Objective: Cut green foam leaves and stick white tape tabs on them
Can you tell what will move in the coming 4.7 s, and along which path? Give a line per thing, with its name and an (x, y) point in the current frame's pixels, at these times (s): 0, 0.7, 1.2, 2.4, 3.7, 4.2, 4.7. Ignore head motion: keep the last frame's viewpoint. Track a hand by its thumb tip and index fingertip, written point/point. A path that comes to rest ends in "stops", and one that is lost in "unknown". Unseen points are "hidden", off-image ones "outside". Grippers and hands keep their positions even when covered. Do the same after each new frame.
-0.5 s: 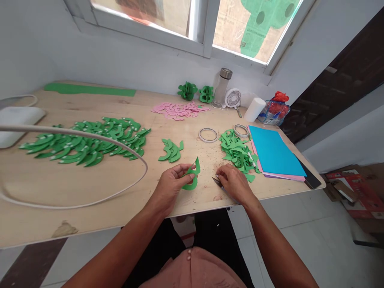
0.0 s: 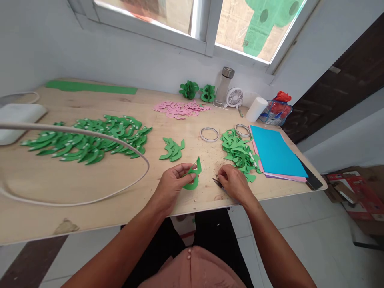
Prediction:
left hand: (200, 174)/(197, 167) (201, 175)/(199, 167) (201, 174)/(199, 170) (202, 175)/(201, 172) (200, 172)/(198, 174) (202, 174)/(201, 177) (200, 177)/(197, 178)
right hand: (222, 176)/(220, 179) (212, 166)/(212, 168) (202, 166)/(202, 167) (203, 168)/(202, 169) (205, 175)/(199, 175) (203, 174)/(202, 176) (224, 169)/(220, 169)

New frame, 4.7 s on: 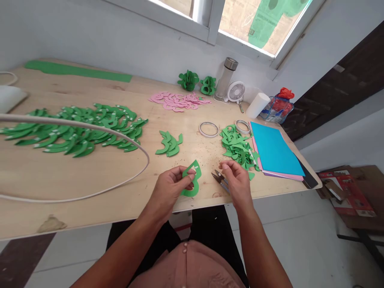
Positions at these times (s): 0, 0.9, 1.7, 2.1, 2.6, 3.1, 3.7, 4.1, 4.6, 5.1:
green foam leaf cutout: (193, 178) (192, 178) (191, 178) (189, 173) (188, 170) stops
left hand: (199, 174)/(196, 176) (197, 175)/(194, 175) (197, 176)/(195, 175) (193, 171)/(190, 170) (194, 167)/(190, 165) (199, 175)/(195, 178) stops
right hand: (224, 166)/(220, 167) (224, 177)/(219, 175) (224, 177)/(223, 179) (221, 176)/(222, 178) (195, 182)/(198, 184) (198, 181)/(200, 183) (202, 178)/(203, 180) stops

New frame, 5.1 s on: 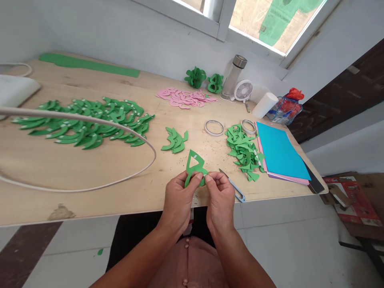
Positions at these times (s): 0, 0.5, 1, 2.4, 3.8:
green foam leaf cutout: (196, 168) (194, 168) (194, 168) (204, 174) (152, 157)
left hand: (204, 174)/(202, 178) (203, 175)/(201, 177) (202, 175)/(200, 177) (205, 185)/(203, 182) (153, 154)/(153, 159)
right hand: (208, 175)/(209, 178) (206, 175)/(208, 178) (205, 175)/(211, 174) (210, 180)/(207, 184) (210, 197)/(208, 194)

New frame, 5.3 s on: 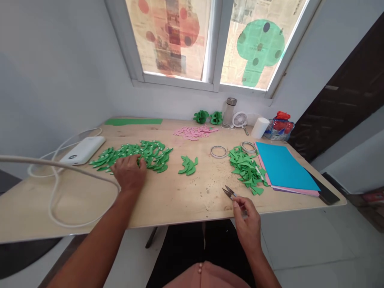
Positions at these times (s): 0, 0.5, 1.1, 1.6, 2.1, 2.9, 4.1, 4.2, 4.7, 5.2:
blue-handled thread snips: (235, 200) (234, 198) (234, 194) (245, 190) (238, 172) (236, 171) (234, 172) (238, 170) (231, 177) (226, 180)
roll of white tape: (218, 151) (218, 151) (219, 150) (221, 156) (220, 180) (211, 195) (205, 197) (205, 195) (215, 189) (211, 195)
left hand: (141, 161)/(140, 157) (146, 160)/(148, 158) (220, 158)/(221, 158) (219, 162)/(219, 165) (214, 194)/(216, 197) (213, 197)/(215, 189) (203, 193)/(205, 189) (203, 193)/(206, 188) (217, 188)/(221, 187) (215, 188)/(219, 194)
right hand: (236, 204)/(233, 202) (234, 200)/(235, 196) (236, 196)/(237, 192) (244, 190)/(244, 182) (233, 171)/(230, 172) (224, 173)/(225, 176) (225, 172)/(228, 179) (228, 171)/(229, 177) (220, 175)/(221, 182) (224, 178)/(221, 181)

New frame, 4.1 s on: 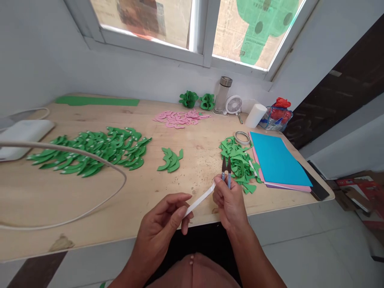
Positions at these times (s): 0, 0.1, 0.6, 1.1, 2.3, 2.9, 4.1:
blue-handled thread snips: (226, 173) (232, 170) (221, 182) (216, 186) (212, 188) stops
roll of white tape: (187, 213) (187, 210) (199, 205) (194, 213) (186, 214) (186, 214) (189, 216)
left hand: (185, 207)/(189, 199) (185, 206)/(190, 197) (204, 201)/(209, 198) (201, 200)/(207, 206) (196, 195)/(201, 195) (194, 194)/(198, 196) (195, 197)/(198, 197)
right hand: (216, 176)/(219, 183) (219, 174)/(221, 181) (208, 185)/(210, 193) (214, 188)/(210, 191) (214, 192)/(204, 199) stops

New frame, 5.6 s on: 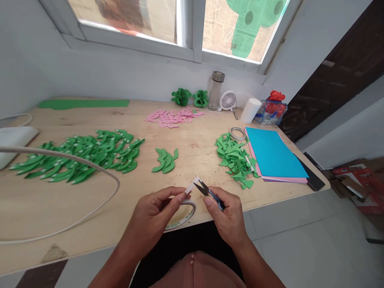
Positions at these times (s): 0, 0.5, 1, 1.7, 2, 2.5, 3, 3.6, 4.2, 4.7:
blue-handled thread snips: (211, 194) (211, 194) (213, 191) (206, 193) (206, 194) (206, 193) (205, 194) (203, 197) stops
right hand: (205, 196)/(201, 206) (205, 196)/(201, 207) (207, 194)/(204, 194) (201, 199)/(197, 194) (202, 198)/(197, 203) (200, 198)/(198, 193) (200, 200)/(195, 198) (198, 200)/(192, 202) (198, 201)/(194, 196) (195, 201)/(191, 201)

